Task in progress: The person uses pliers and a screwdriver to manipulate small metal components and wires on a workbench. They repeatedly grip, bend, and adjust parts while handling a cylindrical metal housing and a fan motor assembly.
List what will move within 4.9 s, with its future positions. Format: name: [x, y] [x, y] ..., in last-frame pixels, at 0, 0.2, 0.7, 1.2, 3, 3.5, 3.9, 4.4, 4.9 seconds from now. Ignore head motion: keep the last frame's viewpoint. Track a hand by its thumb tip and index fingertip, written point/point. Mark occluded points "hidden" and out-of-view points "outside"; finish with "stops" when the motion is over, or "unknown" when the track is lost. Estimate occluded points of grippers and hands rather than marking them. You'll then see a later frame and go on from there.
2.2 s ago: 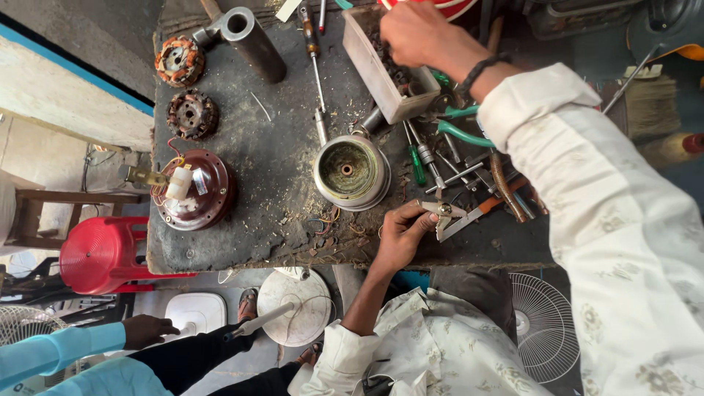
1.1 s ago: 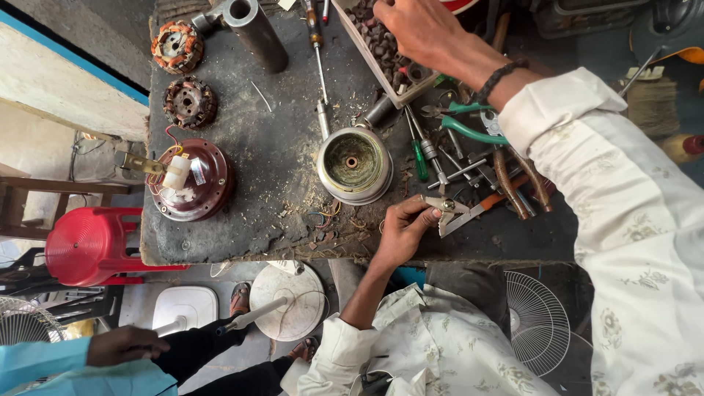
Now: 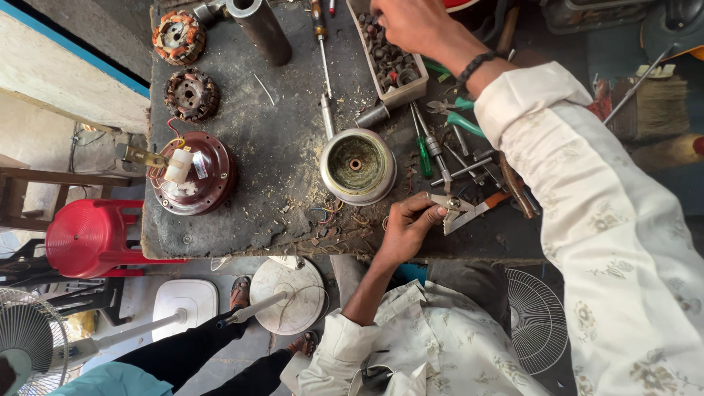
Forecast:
metal mixer blade assembly: [453, 206] [453, 205] [455, 206] [441, 198] [441, 199] [436, 201] [446, 206] [447, 213] [443, 221]
plastic box of small parts: [388, 48] [388, 50] [401, 79] stops
small black cap nut: hidden hidden hidden [456, 101] hidden [456, 203] [463, 210] [465, 218] [458, 228]
left hand: [445, 211]/[449, 208] [445, 211]/[449, 208] [446, 212]/[450, 206] [434, 209]/[437, 200] [433, 204]/[436, 197] [437, 205]/[436, 194] [439, 211]/[440, 205] [440, 217]/[442, 206] [442, 223]/[443, 222]

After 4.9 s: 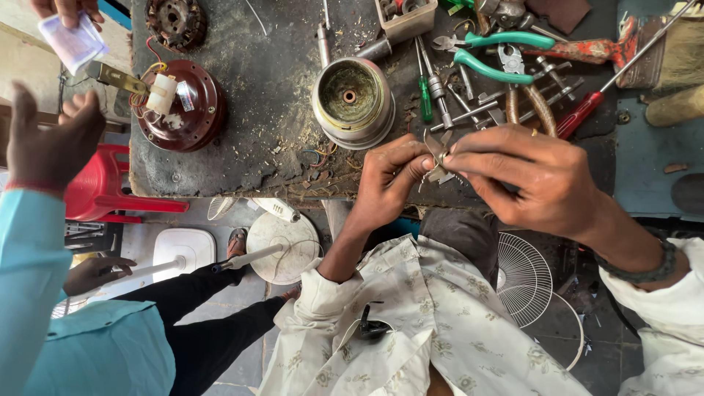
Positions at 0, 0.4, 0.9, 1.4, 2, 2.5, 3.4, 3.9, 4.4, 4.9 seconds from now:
metal mixer blade assembly: [436, 158] [438, 150] [441, 147] [438, 148] [439, 152] [446, 149] [448, 118] [458, 90] [469, 89] [456, 98]
brown-handled pliers: [521, 90] [521, 90] [521, 90] [521, 90] [521, 90] [521, 90] [525, 94] [679, 68] [501, 128] [482, 136]
small black cap nut: [449, 161] [453, 150] [456, 144] [451, 149] [454, 150] [464, 147] hidden hidden hidden hidden
left hand: [433, 160]/[435, 160] [431, 153]/[432, 155] [433, 150]/[434, 143] [433, 152]/[436, 141] [432, 154]/[434, 146] [436, 151]/[440, 139] [442, 125]/[440, 109] [449, 100]/[443, 80] [459, 96]/[457, 76] [462, 90]/[424, 12]
right hand: [464, 170]/[453, 163] [458, 163]/[461, 137] [464, 152]/[462, 130] [462, 157]/[457, 141] [468, 167]/[468, 143] [470, 153]/[475, 134] [505, 130]/[541, 82] [603, 151]/[604, 100] [477, 171]/[480, 128] [453, 189]/[461, 147]

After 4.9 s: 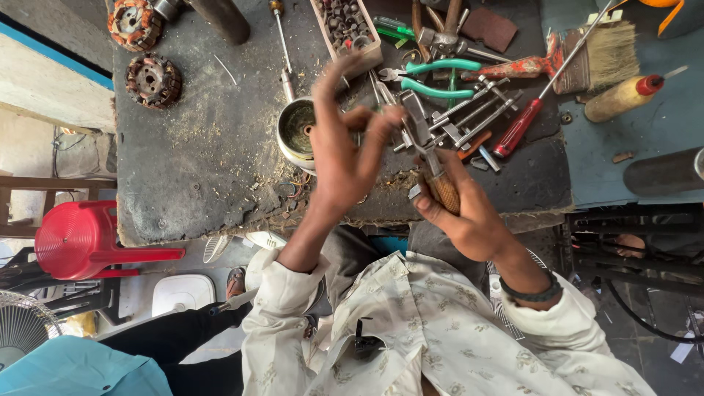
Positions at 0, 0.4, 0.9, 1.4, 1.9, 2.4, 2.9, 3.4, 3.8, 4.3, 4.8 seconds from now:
metal mixer blade assembly: [396, 119] [384, 127] [373, 136] [390, 127] [374, 133] [388, 137] [372, 144] [370, 130] [374, 128] [386, 127] [374, 128]
brown-handled pliers: [427, 148] [437, 144] [413, 156] [423, 154] [414, 155] [421, 165] [405, 174] [409, 166] [418, 160] [426, 157] [414, 160]
left hand: [399, 111]/[357, 52] [389, 125]/[340, 57] [351, 97]/[356, 79] [402, 150]/[374, 110] [346, 116]/[358, 143] [393, 161]/[383, 105] [394, 172]/[353, 123] [354, 150]/[362, 136] [341, 131]/[366, 130] [360, 133]/[373, 110] [393, 145]/[357, 101]
right hand: [417, 199]/[419, 160] [418, 194]/[417, 160] [404, 194]/[417, 150] [414, 208]/[408, 173] [403, 187]/[419, 143] [414, 210]/[406, 178] [401, 225]/[392, 185] [400, 199]/[413, 151] [413, 182]/[430, 137] [416, 178]/[435, 129] [403, 207]/[408, 150]

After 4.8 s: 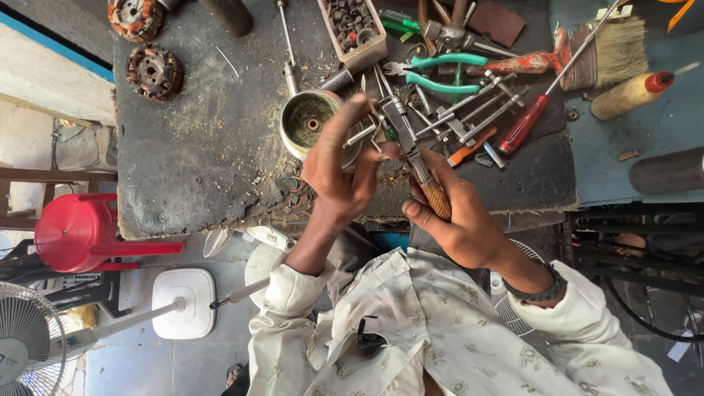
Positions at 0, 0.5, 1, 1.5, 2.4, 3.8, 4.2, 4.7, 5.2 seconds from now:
metal mixer blade assembly: [374, 124] [378, 128] [391, 109] [386, 104] [383, 123] [408, 128] [396, 103] [378, 90] [381, 86]
brown-handled pliers: [415, 157] [417, 160] [436, 147] [426, 144] [449, 148] [516, 79] [535, 175] [420, 143] [464, 140]
small black cap nut: hidden hidden hidden hidden [385, 131] [409, 132] [402, 124] [392, 113] [383, 102]
left hand: [393, 142]/[356, 96] [379, 148]/[331, 87] [370, 113]/[390, 88] [368, 124]/[394, 108] [365, 118]/[387, 107] [381, 140]/[400, 111] [375, 119]/[397, 103] [368, 107]/[387, 93] [364, 106]/[382, 90]
right hand: [403, 205]/[409, 147] [405, 199]/[419, 145] [437, 179]/[460, 124] [425, 178]/[433, 159] [437, 174]/[447, 152] [450, 135]/[464, 114] [463, 164]/[477, 140] [428, 174]/[437, 155] [430, 167]/[443, 149]

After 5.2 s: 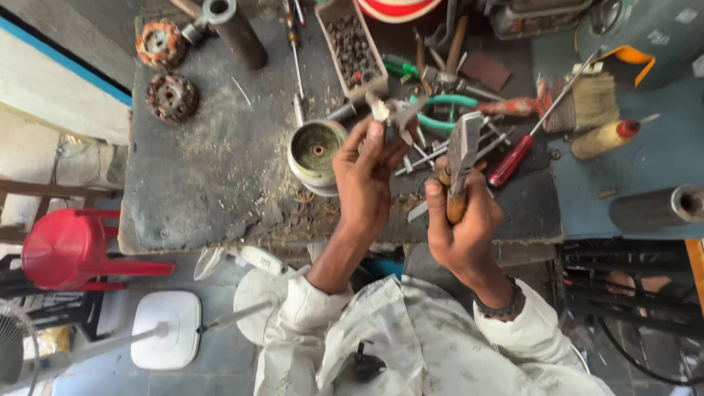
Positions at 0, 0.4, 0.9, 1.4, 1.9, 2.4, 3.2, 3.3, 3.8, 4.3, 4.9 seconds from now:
metal mixer blade assembly: [391, 118] [417, 150] [400, 136] [393, 136] [395, 128] [384, 120] [335, 178] [338, 185] [261, 190] [271, 192] hidden
steel mixer jar: [319, 155] [319, 155] [319, 155] [319, 155] [319, 155] [319, 155] [319, 155] [319, 155] [324, 160] [400, 126] [423, 139]
brown-handled pliers: [460, 165] [445, 147] [442, 177] [454, 180] [419, 168] [437, 154] [421, 135] stops
left hand: [376, 133]/[391, 121] [399, 143]/[418, 133] [376, 131]/[400, 118] [376, 127]/[398, 113] [374, 123]/[400, 109] [363, 123]/[382, 98] [335, 186]/[334, 135] [335, 197]/[334, 142] [267, 203]/[249, 167] [279, 207]/[251, 172] [414, 157]/[401, 125]
right hand: [430, 187]/[442, 172] [426, 171]/[438, 155] [427, 189]/[436, 169] [433, 187]/[439, 169] [423, 191]/[430, 173] [422, 177]/[435, 158] [376, 172]/[372, 138] [361, 182]/[348, 158] [319, 183]/[326, 114] [460, 72]/[435, 85] [480, 78]/[443, 96]

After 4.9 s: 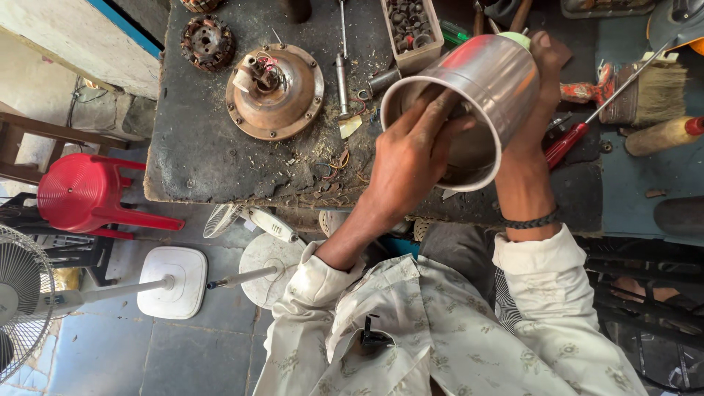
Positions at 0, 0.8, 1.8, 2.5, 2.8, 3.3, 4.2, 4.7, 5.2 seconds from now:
metal mixer blade assembly: hidden hidden hidden [267, 147] [277, 147] [280, 142] [334, 141] [374, 135] [400, 131]
steel mixer jar: [468, 108] [407, 169] [374, 158] [389, 78] [381, 92] [380, 82] stops
left hand: [463, 125]/[455, 86] [395, 145]/[414, 121] [360, 164]/[368, 116] [258, 155]/[257, 137] [269, 152]/[269, 134] [271, 148]/[270, 130] [327, 150]/[323, 128] [366, 142]/[365, 121] [378, 150]/[381, 113]
right hand: [553, 39]/[502, 58] [401, 202]/[434, 109] [407, 179]/[412, 96] [393, 76]/[406, 32] [361, 111]/[362, 56] [349, 182]/[337, 170] [368, 125]/[367, 119] [395, 121]/[397, 115] [429, 137]/[426, 118]

